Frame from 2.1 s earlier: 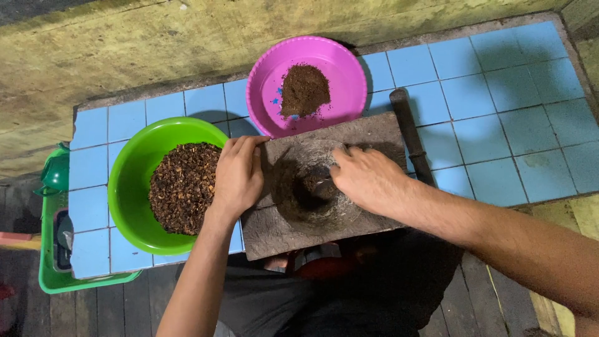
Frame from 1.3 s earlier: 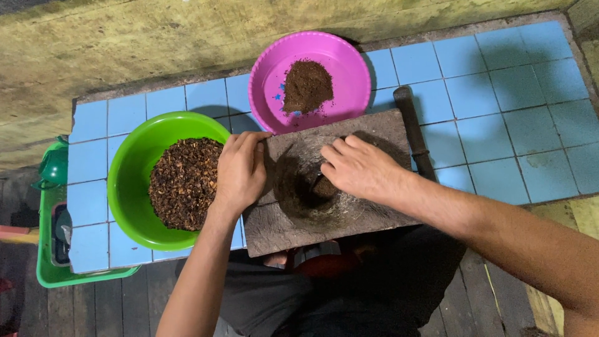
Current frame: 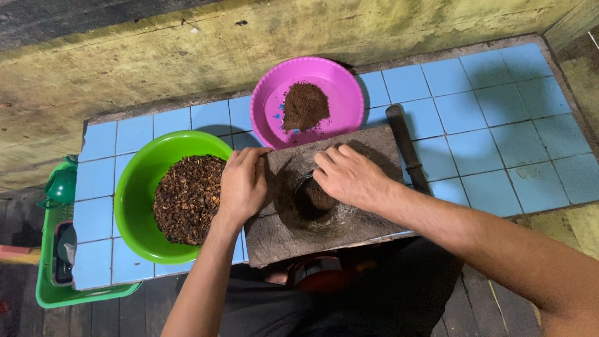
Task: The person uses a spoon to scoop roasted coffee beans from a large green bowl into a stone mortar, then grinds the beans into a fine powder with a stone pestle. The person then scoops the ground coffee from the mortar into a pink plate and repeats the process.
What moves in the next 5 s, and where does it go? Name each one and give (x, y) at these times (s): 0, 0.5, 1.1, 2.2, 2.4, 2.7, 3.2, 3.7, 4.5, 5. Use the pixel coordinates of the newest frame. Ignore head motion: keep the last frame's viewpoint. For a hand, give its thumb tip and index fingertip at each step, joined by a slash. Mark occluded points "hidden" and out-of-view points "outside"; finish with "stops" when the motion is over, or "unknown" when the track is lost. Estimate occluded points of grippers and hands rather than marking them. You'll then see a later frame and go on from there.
metal spoon: (307, 178) (319, 184) (327, 183) (339, 194) (340, 200) (344, 208) (336, 216) (333, 231) (331, 205) (342, 192)
rectangular stone mortar: (325, 195) (325, 195) (323, 193) (329, 207) (331, 211) (335, 215) (336, 214) (334, 209) (326, 197) (327, 198)
left hand: (259, 161)/(270, 154) (261, 162)/(268, 153) (284, 177)/(272, 154) (289, 187)/(276, 166) (289, 191)/(276, 170) (290, 196)/(277, 174) (292, 197)/(278, 175) (289, 194)/(275, 171) (288, 174)/(278, 152) (252, 152)/(270, 135)
right hand: (328, 173)/(330, 174) (337, 183)/(337, 183) (346, 187)/(352, 188) (357, 210)/(362, 216) (359, 219)/(363, 223) (361, 229)/(365, 233) (359, 227)/(351, 221) (360, 231)/(352, 234) (356, 207)/(351, 208) (373, 191)/(365, 194)

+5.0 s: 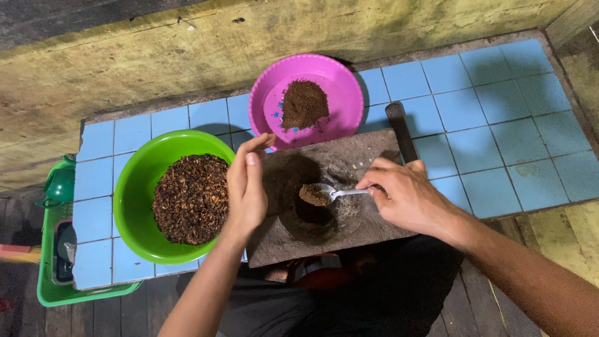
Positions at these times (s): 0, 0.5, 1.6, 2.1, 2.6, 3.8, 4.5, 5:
metal spoon: (341, 193) (337, 163) (326, 82) (316, 80) (335, 142) (333, 188) (329, 197) (321, 204)
left hand: (250, 154)/(268, 136) (268, 158)/(311, 144) (266, 78)/(284, 83) (271, 83)/(282, 84) (288, 119)/(295, 113) (282, 131)/(292, 119) (284, 133)/(292, 119) (285, 134)/(293, 118)
right hand: (372, 192)/(364, 194) (371, 160)/(361, 161) (344, 79)/(339, 81) (341, 84)/(336, 81) (378, 140)/(364, 139) (363, 197)/(355, 191) (358, 206)/(351, 204) (353, 213)/(344, 211)

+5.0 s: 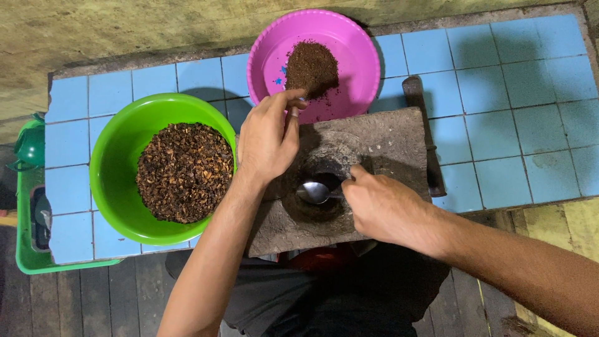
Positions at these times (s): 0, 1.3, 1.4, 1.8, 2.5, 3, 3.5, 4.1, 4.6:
metal spoon: (328, 194) (329, 168) (328, 168) (332, 171) (338, 191) (338, 200) (351, 183) (348, 100) (332, 31)
left hand: (293, 112)/(303, 93) (293, 114)/(304, 95) (293, 115)/(304, 95) (293, 115)/(304, 96) (295, 114)/(304, 96) (293, 115)/(302, 95) (248, 105)/(279, 92) (272, 100)/(316, 84) (253, 26)/(287, 21)
right hand: (364, 207)/(353, 203) (358, 174)/(348, 171) (356, 172)/(346, 168) (357, 174)/(351, 172) (368, 195)/(354, 181) (374, 191)/(359, 195) (392, 171)/(378, 179) (392, 88)/(380, 93) (367, 23)/(358, 28)

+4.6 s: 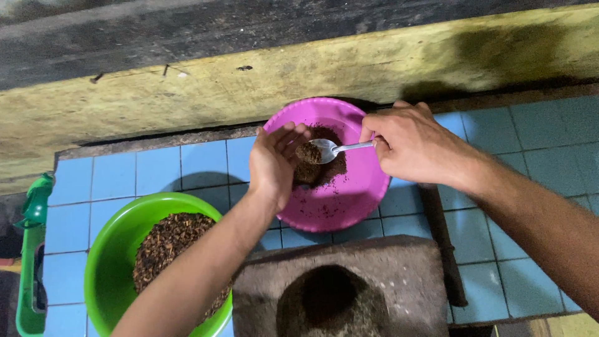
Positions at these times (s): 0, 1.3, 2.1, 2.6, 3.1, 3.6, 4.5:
metal spoon: (341, 148) (364, 299) (342, 279) (341, 288) (342, 287) (347, 300) (343, 302)
left hand: (258, 131)/(294, 123) (311, 253)/(310, 233) (312, 245)/(319, 234) (313, 244)/(320, 233) (314, 246)/(319, 235) (314, 246)/(319, 235) (317, 250)/(320, 241)
right hand: (378, 144)/(368, 147) (415, 326)/(411, 323) (372, 298)/(364, 288) (373, 299)/(367, 290) (370, 295)/(365, 288) (375, 309)/(375, 305) (369, 335)/(369, 322)

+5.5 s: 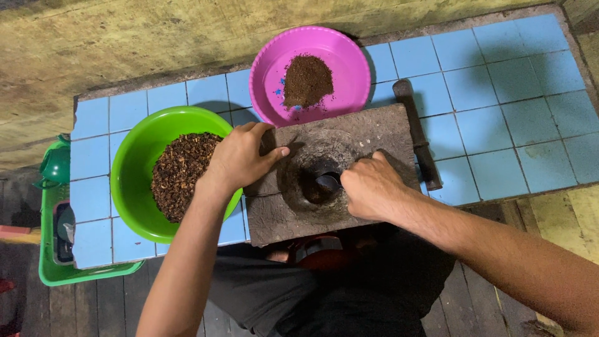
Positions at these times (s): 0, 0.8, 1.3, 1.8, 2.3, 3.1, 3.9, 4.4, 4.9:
metal spoon: (333, 182) (337, 183) (344, 196) (348, 212) (334, 219) (334, 215) (345, 200) (349, 210) (346, 234)
rectangular stone mortar: (330, 174) (341, 178) (351, 202) (353, 216) (353, 213) (352, 209) stops
left hand: (283, 152)/(272, 129) (294, 158)/(282, 134) (306, 179)/(288, 163) (305, 195)/(289, 181) (304, 194)/(289, 179) (302, 190)/(287, 174) stops
right hand: (356, 197)/(357, 194) (350, 203)/(353, 198) (363, 220)/(361, 221) (363, 230)/(360, 229) (350, 252)/(345, 248) (351, 240)/(346, 235) (364, 217)/(362, 215) (371, 222)/(368, 222) (376, 242)/(364, 240)

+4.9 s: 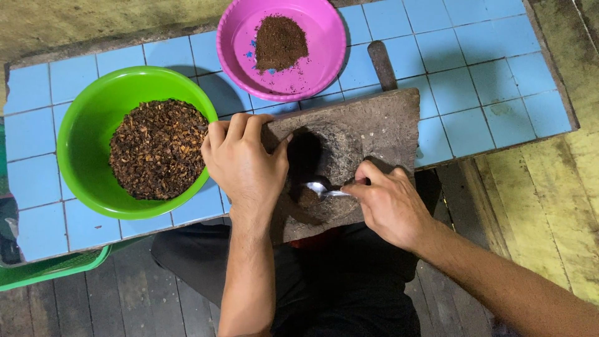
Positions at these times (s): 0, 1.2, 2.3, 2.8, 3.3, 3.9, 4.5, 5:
metal spoon: (331, 192) (325, 134) outside (290, 10) (287, 21) (294, 15) (288, 41) (281, 52)
rectangular stone mortar: (337, 167) (321, 145) (312, 155) stops
left hand: (287, 143)/(267, 122) (269, 71)/(257, 75) outside (229, 7)/(245, 13) (238, 9)/(245, 11) (233, 9)/(238, 7) (240, 9)/(244, 5) (240, 8)/(245, 4)
right hand: (362, 196)/(349, 197) (359, 130)/(347, 133) outside (313, 12)/(302, 14) (311, 29)/(301, 22) (321, 25)/(309, 17) (316, 37)/(306, 40) (308, 48)/(299, 50)

